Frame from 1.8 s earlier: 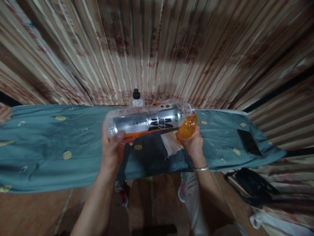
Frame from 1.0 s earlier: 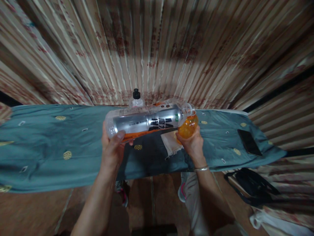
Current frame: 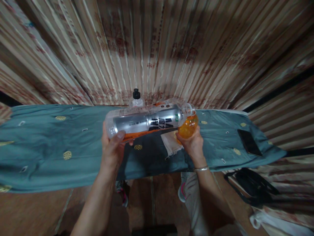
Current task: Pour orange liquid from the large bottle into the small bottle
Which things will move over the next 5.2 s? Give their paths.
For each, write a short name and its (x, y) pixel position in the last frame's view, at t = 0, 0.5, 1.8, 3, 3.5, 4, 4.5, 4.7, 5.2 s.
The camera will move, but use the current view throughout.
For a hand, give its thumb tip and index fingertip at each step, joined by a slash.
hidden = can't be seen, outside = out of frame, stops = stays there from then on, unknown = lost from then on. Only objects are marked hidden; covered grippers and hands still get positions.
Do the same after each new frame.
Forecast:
left hand: (125, 130)/(118, 121) (126, 130)/(117, 121) (127, 131)/(120, 117) (128, 131)/(119, 120) (127, 130)/(121, 120) (127, 130)/(120, 118) (127, 130)/(121, 118) (127, 130)/(121, 117) (130, 129)/(125, 117)

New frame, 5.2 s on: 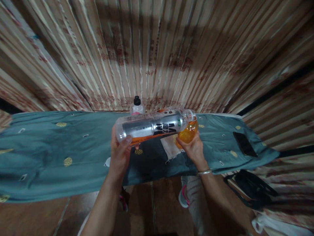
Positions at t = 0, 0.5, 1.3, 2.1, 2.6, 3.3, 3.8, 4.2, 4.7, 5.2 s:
left hand: (133, 134)/(127, 123) (134, 133)/(129, 121) (135, 135)/(129, 122) (132, 133)/(125, 120) (131, 134)/(123, 123) (130, 134)/(123, 128) stops

